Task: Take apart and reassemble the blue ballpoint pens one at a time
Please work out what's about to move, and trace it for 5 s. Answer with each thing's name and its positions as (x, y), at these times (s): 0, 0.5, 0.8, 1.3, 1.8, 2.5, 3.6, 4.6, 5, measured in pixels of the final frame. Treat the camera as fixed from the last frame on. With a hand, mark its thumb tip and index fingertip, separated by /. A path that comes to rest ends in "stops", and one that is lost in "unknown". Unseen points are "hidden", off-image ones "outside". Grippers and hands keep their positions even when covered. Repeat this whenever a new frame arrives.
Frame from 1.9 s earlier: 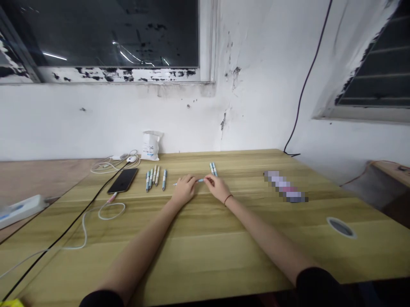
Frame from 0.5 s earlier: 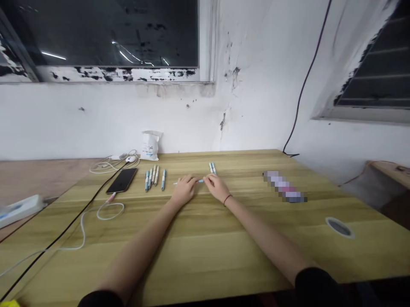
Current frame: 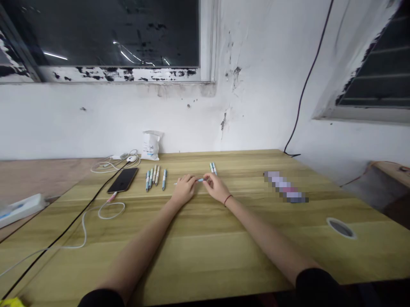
blue and white ballpoint pen: (195, 181) (195, 181) (195, 181) (198, 176) (227, 167) (217, 170) stops
blue and white ballpoint pen: (164, 179) (164, 179) (164, 179) (164, 179) (164, 179) (166, 173) (201, 177) (198, 180) (195, 181)
left hand: (197, 183)/(200, 179) (196, 183)/(199, 179) (197, 182)/(200, 179) (186, 178)/(189, 175) (181, 180)/(183, 174) (172, 178)/(170, 178) (202, 182)/(199, 171) (197, 182)/(200, 176) (192, 181)/(194, 181)
right hand: (204, 181)/(203, 179) (204, 181)/(202, 181) (205, 181)/(203, 183) (211, 177)/(207, 178) (231, 172)/(231, 173) (220, 175)/(221, 178) (201, 188)/(199, 185) (204, 184)/(201, 182) (205, 183)/(205, 186)

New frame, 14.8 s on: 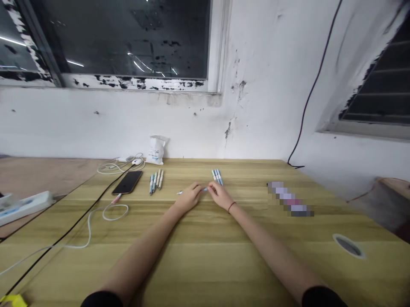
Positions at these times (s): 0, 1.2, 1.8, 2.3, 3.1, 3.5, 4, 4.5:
blue and white ballpoint pen: (195, 191) (200, 185) (205, 178) (226, 175) (222, 176) stops
cream and white ballpoint pen: (161, 179) (161, 179) (161, 179) (161, 179) (162, 175) (169, 177) (190, 177) (196, 179)
left hand: (203, 192)/(207, 189) (193, 185)/(192, 188) (196, 184)/(196, 176) (193, 189)/(194, 186) (169, 181)/(167, 180) (172, 181)/(171, 177) (193, 180)/(192, 174) (200, 181)/(198, 177)
right hand: (208, 187)/(208, 190) (212, 185)/(210, 185) (220, 178)/(218, 184) (230, 181)/(230, 185) (225, 184)/(226, 186) (225, 182)/(226, 182) (206, 192)/(205, 190) (204, 192)/(202, 193)

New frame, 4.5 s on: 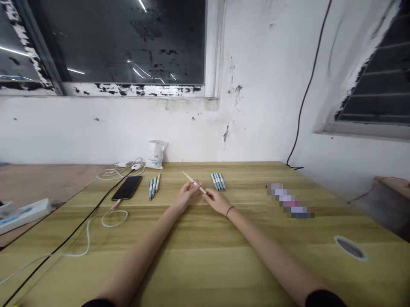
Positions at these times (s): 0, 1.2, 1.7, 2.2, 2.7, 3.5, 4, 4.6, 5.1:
cream and white ballpoint pen: (195, 183) (190, 189) (190, 195) (190, 196) (197, 194) (198, 193) (199, 195) (196, 196) (197, 192)
left hand: (199, 185)/(198, 181) (202, 196)/(206, 193) (199, 197)/(205, 192) (199, 196)/(204, 192) (199, 197)/(204, 193) (199, 195)/(202, 192) stops
right hand: (203, 196)/(202, 197) (206, 195)/(205, 196) (205, 194)/(204, 192) (206, 192)/(205, 191) (207, 190)/(206, 193) (206, 191)/(204, 191) (207, 192)/(206, 190) stops

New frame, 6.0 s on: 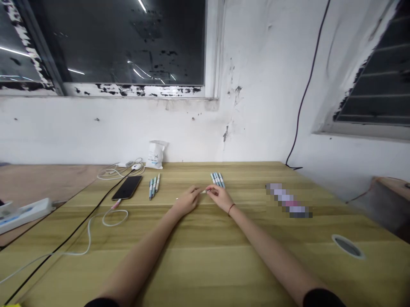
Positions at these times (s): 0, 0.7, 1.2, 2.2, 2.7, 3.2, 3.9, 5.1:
cream and white ballpoint pen: (194, 194) (194, 194) (195, 193) (199, 192) (199, 193) (198, 192) (201, 189) (225, 179)
left hand: (198, 196)/(205, 190) (198, 196)/(206, 189) (199, 195)/(206, 190) (201, 196)/(205, 189) (198, 195)/(197, 194) (197, 193)/(196, 194) stops

